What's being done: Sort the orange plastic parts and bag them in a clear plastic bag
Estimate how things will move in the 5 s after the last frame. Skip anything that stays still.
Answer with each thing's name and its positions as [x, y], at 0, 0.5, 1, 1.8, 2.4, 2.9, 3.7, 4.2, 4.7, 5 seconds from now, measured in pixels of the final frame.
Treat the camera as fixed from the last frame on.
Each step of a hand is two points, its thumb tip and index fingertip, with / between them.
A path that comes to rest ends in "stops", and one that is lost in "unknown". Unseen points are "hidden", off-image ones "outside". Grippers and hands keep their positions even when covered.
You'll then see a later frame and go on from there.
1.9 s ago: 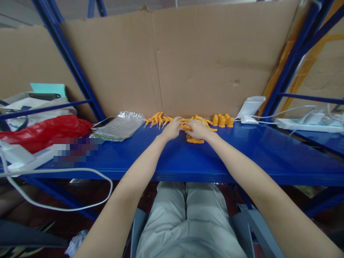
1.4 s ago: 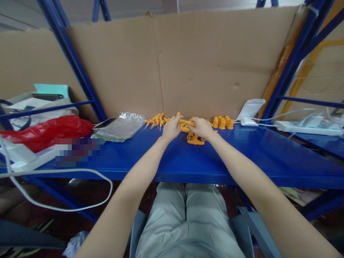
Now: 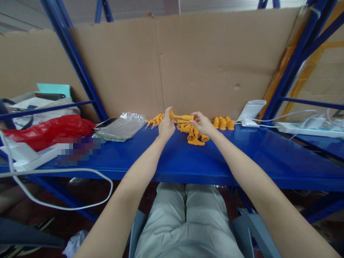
orange T-handle plastic part: [177, 117] [176, 117] [185, 117] [185, 117] [185, 123] [183, 122] [182, 121] [182, 122] [183, 122] [182, 124]
orange plastic cone cap: [188, 118] [187, 118] [197, 118] [196, 118] [195, 122] [193, 122] [192, 128] stops
left hand: [172, 120]/[171, 106] [173, 119]/[171, 106] [183, 120]/[183, 106] [184, 121]/[181, 109] [184, 129]/[181, 119] [183, 128]/[181, 117] [175, 121]/[179, 109] [175, 122]/[181, 110] [177, 125]/[181, 112] [178, 128]/[179, 117]
right hand: [190, 120]/[189, 116] [187, 118]/[191, 117] [200, 111]/[202, 119] [201, 111]/[200, 119] [198, 115]/[198, 121] [195, 116]/[197, 121] [187, 124]/[188, 127] [185, 128]/[188, 132] [189, 129]/[191, 130] [189, 131]/[191, 130]

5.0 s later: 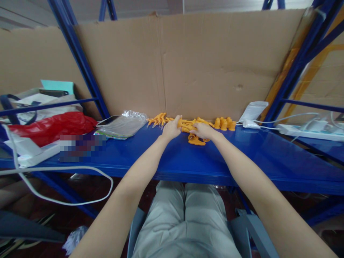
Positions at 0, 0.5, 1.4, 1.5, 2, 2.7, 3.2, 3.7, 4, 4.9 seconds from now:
orange plastic cone cap: [191, 127] [191, 125] [192, 125] [192, 125] [193, 123] [214, 116] [217, 129] [217, 128] [217, 128] hidden
left hand: [179, 128]/[181, 117] [179, 128]/[180, 116] [181, 131]/[179, 123] [178, 127]/[178, 116] [183, 129]/[180, 122] [181, 130]/[179, 133] [181, 130]/[177, 125] [181, 130]/[177, 123] [182, 130]/[180, 121] [183, 126]/[186, 117]
right hand: [191, 131]/[192, 130] [191, 129]/[193, 126] [194, 124]/[192, 124] [193, 127]/[191, 125] [197, 120]/[192, 120] [214, 119]/[215, 116] [218, 127]/[219, 128] unknown

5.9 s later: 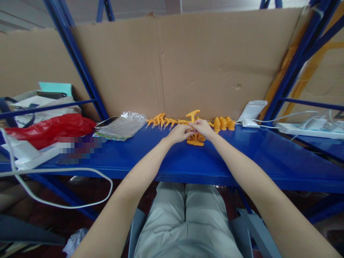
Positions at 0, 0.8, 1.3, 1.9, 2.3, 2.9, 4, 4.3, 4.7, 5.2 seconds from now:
orange T-handle plastic part: [193, 115] [189, 126] [189, 125] [184, 112] [172, 114] [171, 120] hidden hidden hidden hidden
orange plastic cone cap: hidden hidden hidden hidden hidden hidden hidden [191, 128] [192, 120] [191, 123]
left hand: [193, 133]/[194, 135] [189, 130]/[188, 134] [189, 129]/[189, 132] [182, 114]/[181, 118] [173, 118]/[173, 120] [169, 128]/[168, 126] [182, 127]/[186, 124] [179, 118]/[182, 115] [189, 123]/[189, 118] [183, 127]/[189, 125]
right hand: [188, 123]/[194, 127] [189, 128]/[189, 134] [191, 126]/[189, 128] [195, 124]/[192, 125] [195, 127]/[193, 128] [194, 128]/[192, 129] [189, 131]/[194, 132] [191, 131]/[194, 133] [192, 116]/[187, 123] [188, 122]/[188, 124]

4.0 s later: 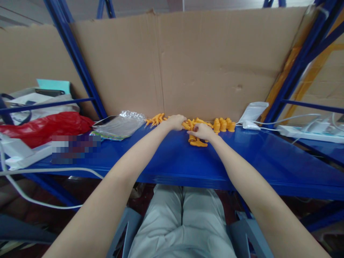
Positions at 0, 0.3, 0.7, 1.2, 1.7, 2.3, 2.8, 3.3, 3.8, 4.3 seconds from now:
orange T-handle plastic part: [185, 125] [183, 119] [187, 120] [182, 125] [181, 125] [178, 120] [178, 119] [178, 119] [177, 119] [182, 121]
orange plastic cone cap: hidden [190, 129] [191, 121] [190, 123] [189, 126] [189, 122] [189, 120] [189, 120] [189, 122] [191, 126]
left hand: [181, 127]/[185, 124] [178, 119]/[181, 116] [188, 124]/[188, 118] [182, 128]/[188, 126] [180, 129]/[181, 122] [174, 121]/[178, 115] [174, 121]/[177, 113] [176, 120]/[176, 111] [176, 121]/[176, 111] [177, 122]/[181, 111]
right hand: [188, 131]/[193, 133] [190, 132]/[193, 133] [191, 117]/[186, 124] [187, 123]/[187, 125] [190, 122]/[191, 124] [192, 117]/[191, 123] [191, 118]/[191, 121] [192, 117]/[193, 121] [191, 119]/[193, 122] [186, 125]/[189, 128]

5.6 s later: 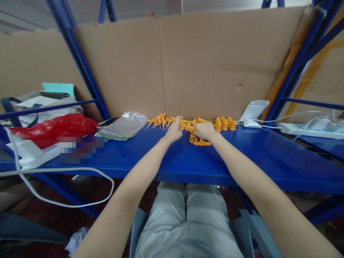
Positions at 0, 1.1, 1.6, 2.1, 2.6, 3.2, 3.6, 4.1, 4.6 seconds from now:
left hand: [182, 129]/[184, 118] [183, 126]/[186, 117] [184, 132]/[183, 124] [180, 124]/[183, 114] [179, 124]/[183, 114] [177, 120]/[181, 110] [182, 121]/[187, 110] [178, 120]/[180, 110] unknown
right hand: [194, 131]/[195, 127] [193, 129]/[194, 127] [195, 131]/[194, 129] [191, 127]/[192, 125] [191, 126]/[193, 124] [189, 124]/[191, 123] [191, 132]/[195, 133] [191, 126]/[190, 124] [189, 119]/[188, 122]

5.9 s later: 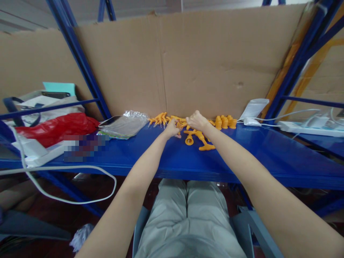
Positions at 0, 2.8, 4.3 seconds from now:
orange T-handle plastic part: [180, 125] [176, 127] [179, 117]
left hand: [183, 129]/[179, 122] [178, 129]/[174, 122] [179, 121]/[178, 111]
right hand: [190, 120]/[190, 121] [219, 127]/[219, 124] [194, 110]/[194, 117]

